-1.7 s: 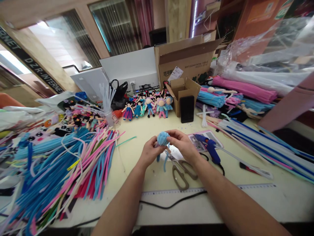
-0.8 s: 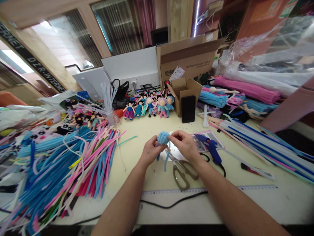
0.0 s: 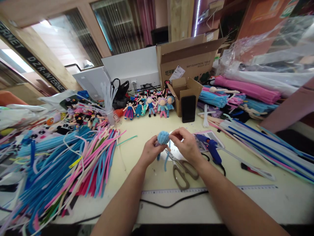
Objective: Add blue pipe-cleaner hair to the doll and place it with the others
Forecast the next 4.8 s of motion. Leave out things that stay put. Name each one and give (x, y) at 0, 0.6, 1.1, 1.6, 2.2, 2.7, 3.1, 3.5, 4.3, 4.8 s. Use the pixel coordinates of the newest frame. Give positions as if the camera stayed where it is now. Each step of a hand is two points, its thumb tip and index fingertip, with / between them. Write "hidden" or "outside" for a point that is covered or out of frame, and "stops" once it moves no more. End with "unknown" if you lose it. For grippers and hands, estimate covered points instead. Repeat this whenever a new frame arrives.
left hand: (166, 146)/(164, 142) (165, 143)/(164, 138) (165, 142)/(164, 136) (166, 141)/(163, 136) (167, 143)/(164, 137) (169, 143)/(161, 132) (166, 141)/(160, 131) (167, 143)/(164, 133) (168, 144)/(165, 135) (162, 138)/(158, 132)
right hand: (171, 135)/(172, 138) (171, 133)/(171, 134) (167, 136)/(165, 135) (169, 136)/(171, 137) (171, 138)/(171, 139) (173, 139)/(175, 142) (171, 135)/(171, 136) (169, 136)/(171, 138) (169, 138)/(171, 139) (163, 147)/(165, 137)

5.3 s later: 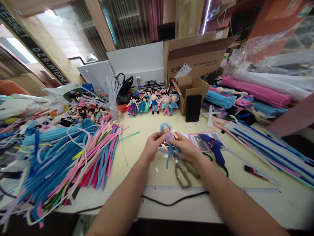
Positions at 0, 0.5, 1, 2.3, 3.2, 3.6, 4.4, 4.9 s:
blue-haired doll with lavender top: (168, 136) (167, 135) (167, 134) (168, 134) (171, 132) (170, 132) (157, 116) (156, 105)
left hand: (165, 135)/(165, 135) (166, 137)/(166, 136) (169, 138)/(167, 138) (171, 144)/(168, 134) (170, 142)/(167, 134) (167, 136)/(165, 136) (158, 119)/(155, 120) (154, 108)/(154, 106)
right hand: (169, 139)/(168, 136) (168, 139)/(168, 138) (168, 139)/(170, 138) (168, 139)/(170, 136) (171, 136)/(172, 131) (169, 139)/(169, 132) (168, 139)/(166, 137) (168, 141)/(166, 141)

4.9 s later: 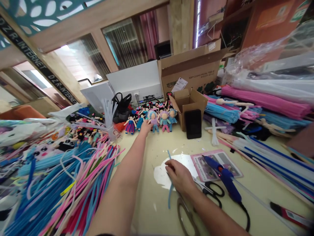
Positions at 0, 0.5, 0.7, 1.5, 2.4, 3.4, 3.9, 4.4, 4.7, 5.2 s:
pale-haired doll with blue top and black shoes: (152, 120) (152, 120) (152, 120) (152, 120) (152, 120) (152, 120) (152, 119) (140, 117) (144, 118) (154, 121)
left hand: (153, 125)/(152, 123) (153, 123)/(150, 120) (155, 125)/(153, 122) (166, 150)/(167, 153) (165, 166)/(170, 166) (147, 135)/(150, 134) (152, 125)/(152, 124) (144, 122)/(143, 123) (146, 124)/(146, 124) (154, 127)/(154, 127)
right hand: (168, 167)/(166, 166) (168, 167)/(165, 165) (168, 167)/(165, 165) (168, 165)/(170, 168) (167, 166)/(167, 167) (164, 168)/(161, 170) (165, 169)/(163, 173) stops

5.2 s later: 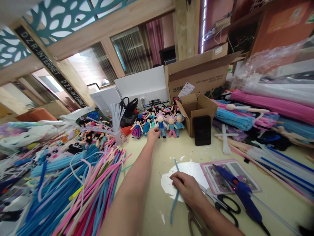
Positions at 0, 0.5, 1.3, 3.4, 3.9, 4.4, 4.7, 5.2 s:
left hand: (160, 132)/(160, 131) (163, 133)/(163, 132) (163, 133)/(162, 132) (163, 131)/(163, 128) (160, 131)/(160, 129) (164, 131)/(163, 130) (163, 131)/(161, 128) (166, 160)/(167, 161)

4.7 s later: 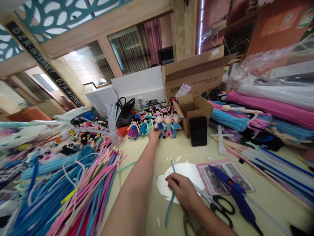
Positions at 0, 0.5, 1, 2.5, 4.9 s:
pale-haired doll with blue top and black shoes: (160, 126) (158, 129) (158, 129) (148, 126) (173, 149)
left hand: (160, 132)/(159, 129) (162, 161)/(163, 162) (159, 215)/(165, 208) (155, 125)/(152, 123) (157, 121)/(158, 122)
right hand: (169, 179)/(166, 185) (169, 182)/(170, 186) (168, 189)/(167, 189) (175, 199)/(170, 197) (175, 197)/(171, 199)

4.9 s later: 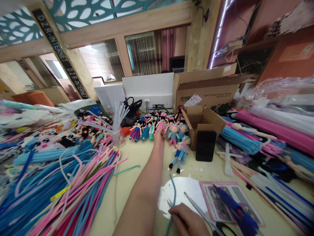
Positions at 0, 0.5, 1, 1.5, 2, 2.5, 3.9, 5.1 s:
black-haired doll in pink dress: (161, 126) (159, 121) (188, 203) (192, 227) (183, 224) (175, 197) hidden (165, 130)
left hand: (163, 127)/(163, 128) (156, 129)/(159, 129) (181, 217)/(182, 209) (182, 231)/(171, 219) (180, 225)/(173, 201) (171, 197)/(168, 191) unknown
right hand: (175, 215)/(169, 216) (177, 209)/(172, 206) (191, 196)/(186, 181) (190, 215)/(182, 215) (181, 210)/(176, 199) (176, 214)/(174, 187) (174, 213)/(169, 206) (171, 217)/(166, 214)

